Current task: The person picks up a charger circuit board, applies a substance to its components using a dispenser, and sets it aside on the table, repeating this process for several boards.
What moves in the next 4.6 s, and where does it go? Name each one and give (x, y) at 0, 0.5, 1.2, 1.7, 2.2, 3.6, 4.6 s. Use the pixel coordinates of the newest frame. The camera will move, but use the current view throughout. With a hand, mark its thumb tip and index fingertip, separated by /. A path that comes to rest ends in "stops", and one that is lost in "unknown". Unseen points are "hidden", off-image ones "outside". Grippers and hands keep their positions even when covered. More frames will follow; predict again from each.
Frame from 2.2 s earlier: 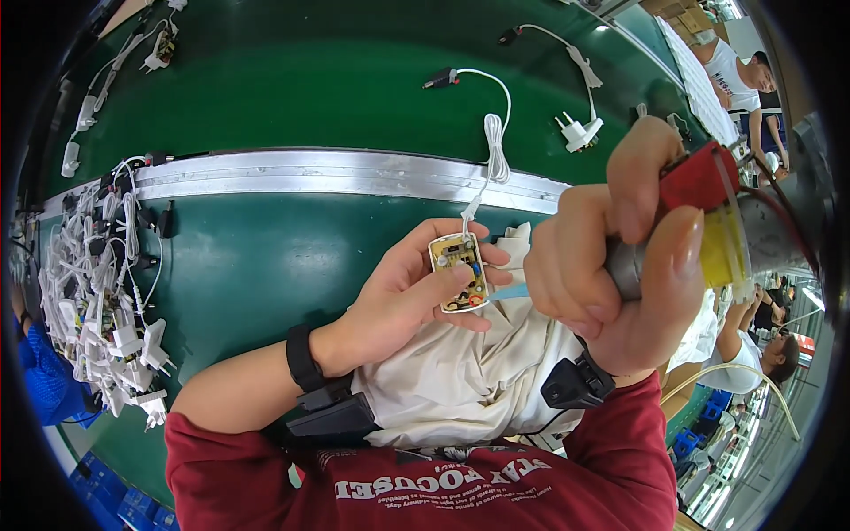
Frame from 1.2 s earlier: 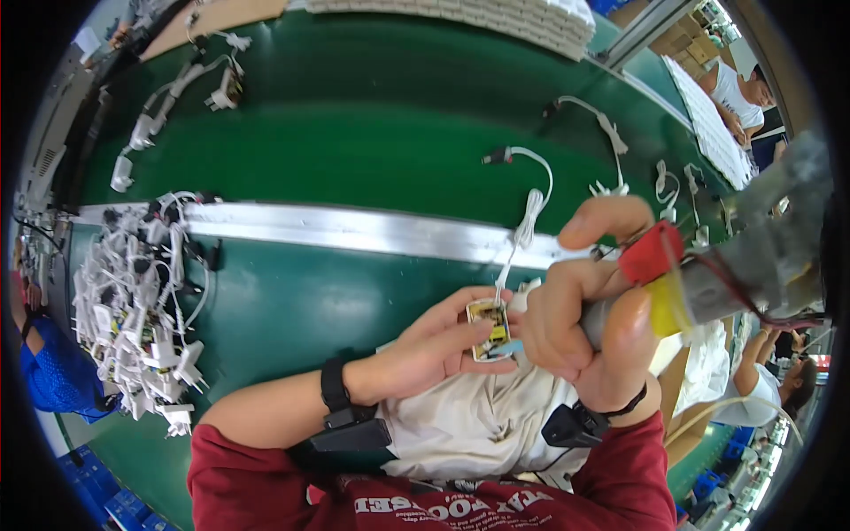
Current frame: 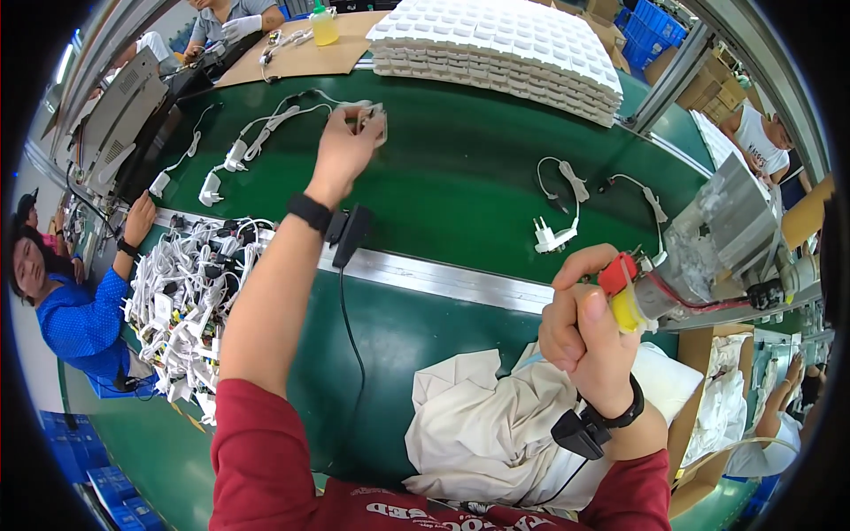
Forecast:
glue dispenser with blue nozzle: (622, 308) (650, 263) (626, 266) (617, 271) (610, 268) (608, 257) (615, 242)
white charger with circuit board: (369, 123) (517, 352) (524, 344) (514, 316) (521, 301) (534, 207) (534, 207)
white charger with circuit board: (236, 155) (236, 155) (236, 155) (236, 155) (236, 155) (308, 149) (519, 323)
left hand: (380, 121)/(369, 120) (523, 359)/(532, 333) (525, 366)/(540, 333) (510, 329)/(523, 309) (506, 314)/(529, 304) (307, 144)/(290, 138) (525, 346)/(534, 317)
right hand: (594, 289)/(568, 280) (619, 240)/(595, 239) (604, 245)/(585, 252) (599, 252)/(580, 262) (595, 253)/(574, 262) (580, 241)/(556, 239) (598, 213)/(573, 225)

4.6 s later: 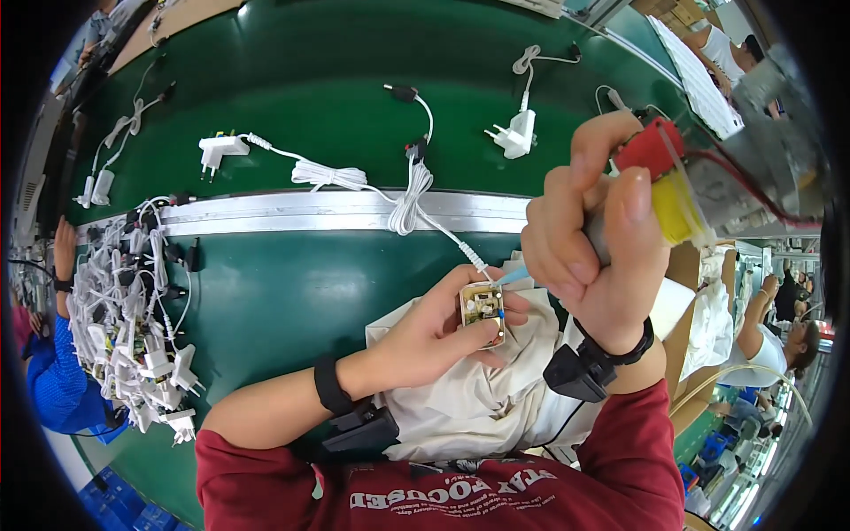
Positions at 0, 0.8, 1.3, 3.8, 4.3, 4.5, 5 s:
glue dispenser with blue nozzle: (664, 210) (631, 214) (610, 199) hidden (718, 129) (728, 150) (769, 144)
white charger with circuit board: (482, 313) (444, 256) (446, 248) (564, 97) stops
white charger with circuit board: (220, 150) (220, 150) (220, 150) (486, 289) (517, 263) (494, 287) (459, 297)
left hand: (495, 323)/(506, 276) (469, 287)/(483, 248) (465, 269)/(483, 237) (534, 238)/(532, 214) (505, 286)/(524, 234) (496, 307)/(518, 249) (479, 308)/(507, 247)
right hand: (638, 147)/(576, 160) (649, 201)/(578, 186) (647, 212)/(566, 176) (684, 113)/(645, 95) (694, 54)/(626, 87) (695, 42)/(619, 97) outside/(619, 77)

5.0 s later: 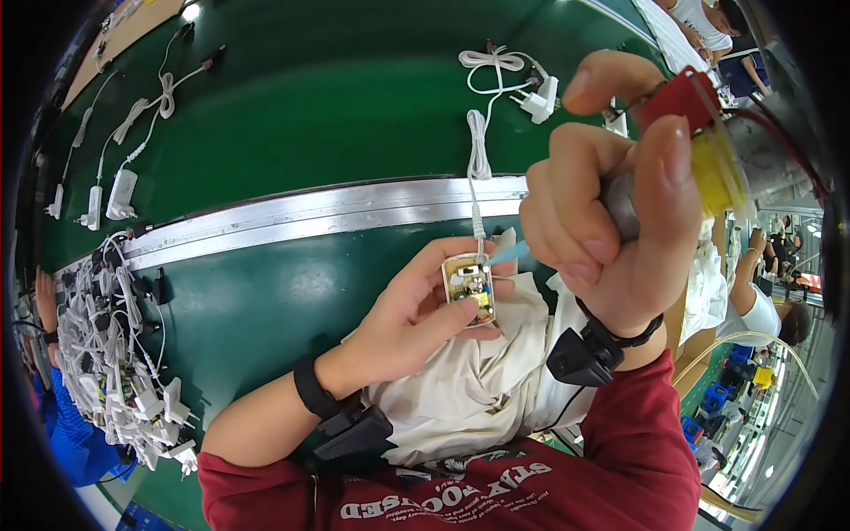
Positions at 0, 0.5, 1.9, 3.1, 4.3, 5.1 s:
glue dispenser with blue nozzle: (699, 178) (695, 233) (746, 280) (621, 56) (704, 80) (491, 28)
white charger with circuit board: (469, 289) (432, 271) (414, 126) stops
white charger with circuit board: (122, 194) (122, 194) (122, 194) (122, 194) (338, 228) (337, 294)
left hand: (473, 299)/(491, 244) (438, 272)/(454, 215) (351, 109)/(339, 53) (156, 69)/(163, 60) (378, 197)/(382, 185) (398, 312)/(422, 250)
right hand: (689, 92)/(601, 127) (725, 143)/(582, 142) (791, 190)/(536, 82) outside/(400, 7) outside outside/(377, 33)

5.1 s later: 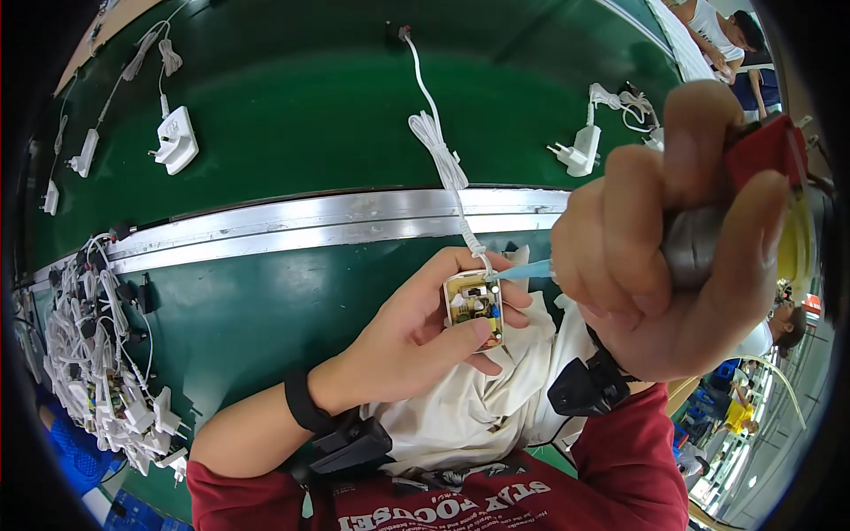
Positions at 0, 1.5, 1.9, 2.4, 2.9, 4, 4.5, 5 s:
glue dispenser with blue nozzle: (757, 239) (634, 160) (616, 168) (625, 163) hidden hidden hidden hidden
white charger with circuit board: (474, 311) (461, 226) (461, 157) (459, 92) stops
white charger with circuit board: (175, 139) (175, 139) (175, 139) (376, 116) (456, 248) (432, 202) (431, 178) (446, 128)
left hand: (486, 323)/(504, 266) (461, 235)/(470, 205) (432, 149)/(416, 114) (346, 131)/(338, 122) (463, 277)/(465, 236) (433, 235)/(438, 199) (429, 208)/(450, 189) (449, 179)/(453, 150)
right hand: (788, 198)/(676, 153) (674, 149)/(577, 112) (615, 140)/(546, 114) (606, 121)/(547, 113) unknown

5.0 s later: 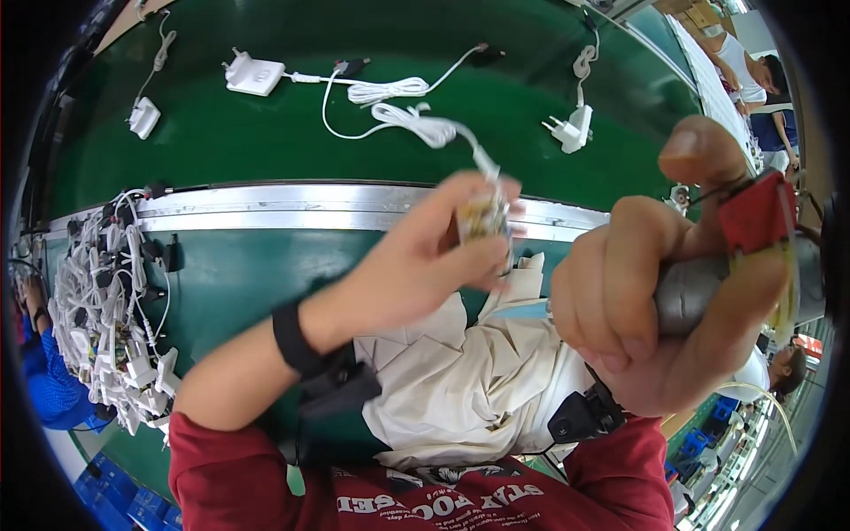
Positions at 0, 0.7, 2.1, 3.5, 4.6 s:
glue dispenser with blue nozzle: hidden (749, 294) (731, 211) (744, 281) (778, 300)
white charger with circuit board: (483, 223) (573, 131) (573, 131) (573, 131) hidden
white charger with circuit board: (254, 74) (277, 61) (473, 288) (433, 278) (451, 101)
white charger with circuit board: (143, 118) (143, 118) (143, 118) (143, 118) (254, 53)
left hand: (506, 229)/(521, 191) (303, 72)/(315, 42) (481, 301)/(503, 247) (468, 247)/(510, 222) (301, 65)/(277, 51)

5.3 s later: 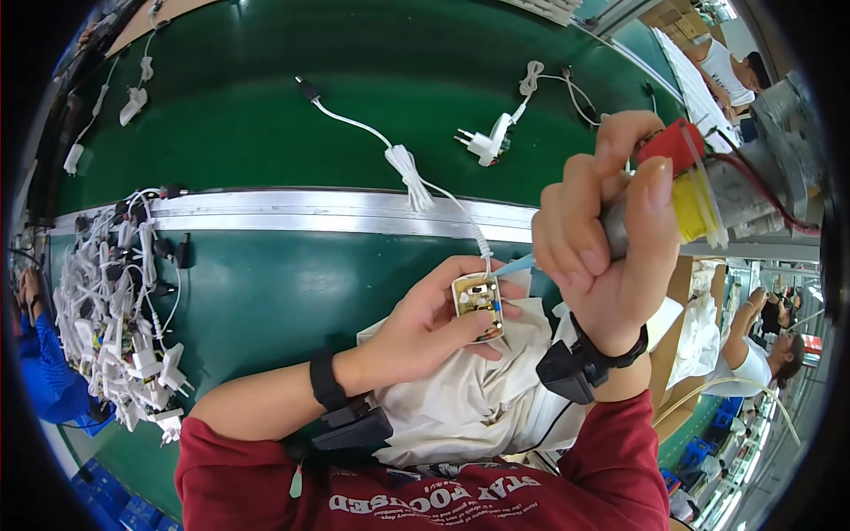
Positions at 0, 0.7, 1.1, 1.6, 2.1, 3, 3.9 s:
glue dispenser with blue nozzle: (680, 210) (695, 225) (678, 247) (671, 259) (667, 247) (686, 263) (666, 259)
white charger with circuit board: (478, 307) (464, 292) (455, 282) (469, 284) (470, 280) (480, 131) (480, 131)
white charger with circuit board: (133, 105) (133, 105) (133, 105) (133, 105) (133, 105) (133, 105) (264, 85)
left hand: (483, 313)/(498, 265) (471, 298)/(487, 254) (457, 282)/(477, 240) (460, 269)/(489, 238) (462, 266)/(492, 236) (481, 136)/(472, 81) (279, 85)/(269, 67)
right hand: (666, 147)/(594, 149) (689, 157)/(608, 164) (666, 200)/(585, 191) (656, 211)/(577, 198) (652, 203)/(566, 180) (682, 216)/(598, 185) (630, 206)/(571, 198)

